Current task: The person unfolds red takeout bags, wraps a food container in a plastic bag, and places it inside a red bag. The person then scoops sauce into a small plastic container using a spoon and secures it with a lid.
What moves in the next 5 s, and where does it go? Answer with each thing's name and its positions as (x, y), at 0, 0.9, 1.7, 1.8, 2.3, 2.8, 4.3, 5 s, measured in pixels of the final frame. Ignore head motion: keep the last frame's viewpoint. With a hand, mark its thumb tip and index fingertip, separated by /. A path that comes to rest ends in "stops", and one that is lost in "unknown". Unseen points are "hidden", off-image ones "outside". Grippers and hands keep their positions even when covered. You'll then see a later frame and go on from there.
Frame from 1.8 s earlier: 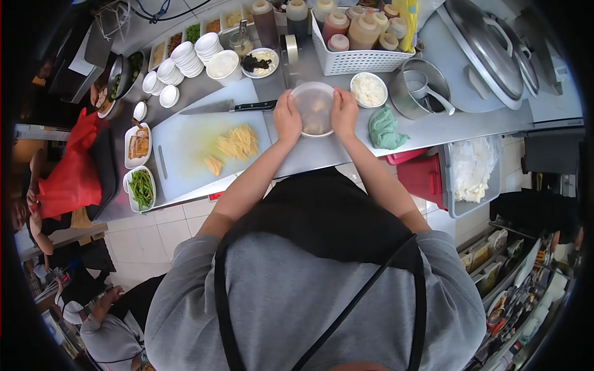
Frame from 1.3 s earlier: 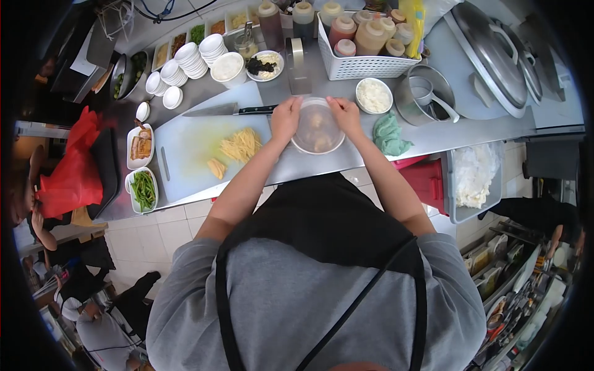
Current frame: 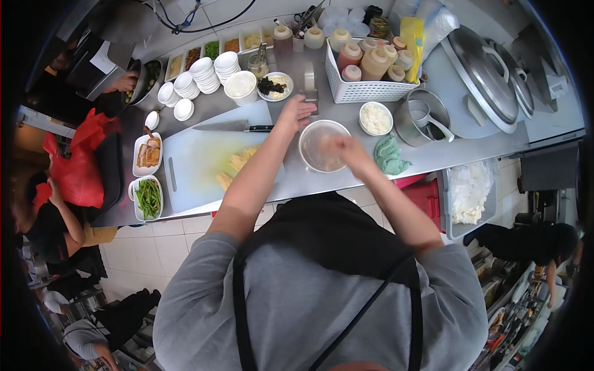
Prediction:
left hand: (307, 101)/(313, 104) (325, 121)/(321, 122) (312, 113)/(309, 116) (308, 132)/(305, 133) (305, 170)/(305, 167) (309, 172)/(307, 170) (248, 256)/(250, 252) (199, 304)/(199, 301)
right hand: (325, 149)/(323, 150) (335, 179)/(338, 182) (340, 175)/(340, 167) (342, 172)/(341, 165) (344, 170)/(342, 163) (343, 171)/(342, 164) (265, 256)/(270, 253) (243, 279)/(242, 278)

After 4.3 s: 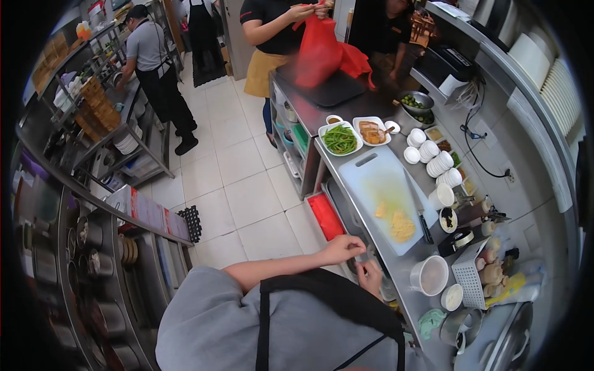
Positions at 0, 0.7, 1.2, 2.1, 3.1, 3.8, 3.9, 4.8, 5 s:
red takeout bag: hidden hidden hidden (324, 210) (326, 215) (320, 217) (320, 216) (287, 202) (264, 150)
left hand: (362, 250)/(362, 250) (253, 203)/(255, 203) (243, 258)/(244, 258) (253, 260)/(253, 262) (262, 254)/(262, 255) (293, 242)/(293, 242) (299, 231)/(298, 236) (284, 202)/(290, 199) (261, 119)/(263, 118)
right hand: (359, 263)/(362, 266) (295, 247)/(294, 245) (319, 228)/(320, 227) (325, 218)/(331, 213) (328, 220)/(331, 222) (329, 229)/(331, 228) (325, 230)/(326, 229) (299, 177)/(299, 179) (283, 185)/(290, 187)

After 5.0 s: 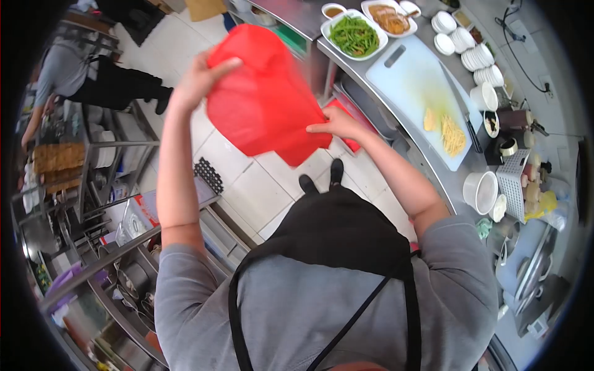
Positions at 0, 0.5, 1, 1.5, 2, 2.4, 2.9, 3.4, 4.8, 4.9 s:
red takeout bag: (262, 96) (250, 133) (294, 131) (282, 142) (255, 144) (243, 146) (249, 147) (256, 143) (344, 124) (444, 85)
left hand: (239, 61)/(240, 54) (151, 112)/(143, 102) (241, 88)/(251, 83) (237, 109)/(243, 109) (175, 121)/(182, 127) (157, 124)/(164, 131) (169, 118)/(176, 125) (194, 117)/(196, 114) (249, 94)/(240, 78) (261, 87)/(259, 77)
right hand: (308, 131)/(315, 124) (343, 96)/(335, 90) (348, 60)/(322, 85) (257, 82)/(256, 81) (278, 86)/(271, 81) (278, 89)/(267, 78) (280, 92)/(272, 82) (273, 97)/(263, 75) (397, 114)/(395, 98) (493, 121)/(503, 111)

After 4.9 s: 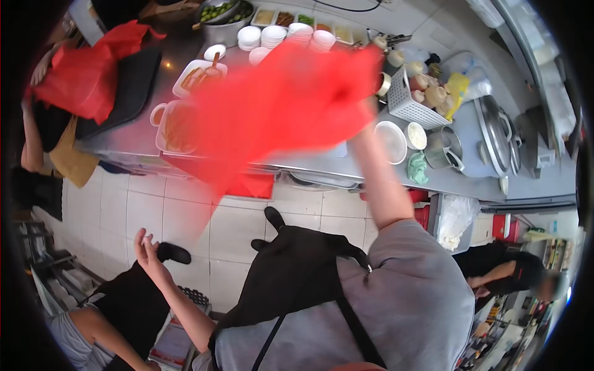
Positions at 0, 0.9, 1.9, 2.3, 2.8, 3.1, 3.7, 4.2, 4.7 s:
red takeout bag: (274, 102) (411, 39) stops
red takeout bag: hidden (241, 182) (244, 183) (245, 186) (221, 220) (160, 236) (208, 248) (224, 239) (229, 225)
left hand: (146, 239)/(141, 230) (221, 247)/(223, 246) (248, 201)/(249, 201) (245, 199)/(251, 198) (230, 229)/(223, 212) (100, 209)/(98, 200) (169, 219)/(152, 199) (195, 229)/(193, 229) (200, 224)/(197, 221)
right hand: (327, 100)/(331, 79) (250, 201)/(249, 200) (255, 183)/(257, 184) (264, 202)/(266, 202) (219, 233)/(219, 219) (221, 229)/(217, 222) (218, 214)/(215, 209) (208, 216)/(212, 215) (208, 208)/(208, 210)

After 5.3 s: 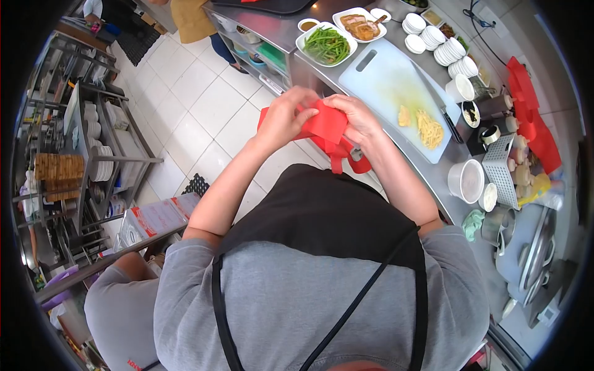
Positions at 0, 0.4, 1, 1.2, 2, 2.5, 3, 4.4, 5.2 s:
red takeout bag: (320, 128) (321, 139) (312, 138) (304, 135) (379, 67) (543, 153) stops
red takeout bag: hidden hidden hidden hidden hidden hidden (335, 115) (319, 127) (319, 125)
left hand: (312, 108)/(315, 100) (305, 118)/(309, 110) (301, 116)/(301, 113) (278, 105)/(276, 102) (236, 7)/outside (304, 65)/(307, 65) (306, 116)/(307, 118) (317, 158)/(317, 159) (324, 152)/(324, 153)
right hand: (329, 101)/(326, 103) (323, 110)/(325, 102) (326, 113)/(324, 108) (336, 113)/(333, 120) (424, 103)/(428, 81) (517, 190)/(516, 194) (474, 206)/(482, 203) (333, 139)/(336, 142) (328, 148)/(334, 147)

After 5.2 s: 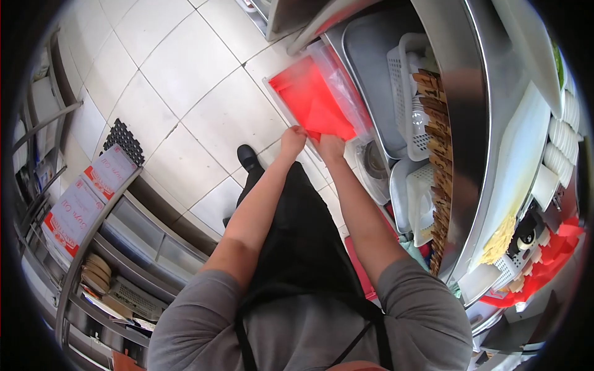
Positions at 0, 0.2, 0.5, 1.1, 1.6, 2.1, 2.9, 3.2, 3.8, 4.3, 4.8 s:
red takeout bag: (314, 104) (319, 105) (324, 102) (327, 130) (324, 134) (329, 134) outside hidden (561, 270) (553, 224) hidden
left hand: (303, 134)/(303, 133) (310, 136)/(311, 138) (322, 129)/(325, 131) (326, 122)/(326, 118) (292, 122)/(288, 105) (332, 115)/(338, 105) (286, 229)/(298, 195) unknown
right hand: (313, 133)/(323, 131) (326, 137)/(333, 137) (335, 132)/(339, 127) (342, 175)/(345, 166) (321, 179)/(323, 168) (324, 170)/(326, 159) (277, 333)/(262, 319) outside (558, 267)/(562, 268) (529, 202)/(532, 200) unknown

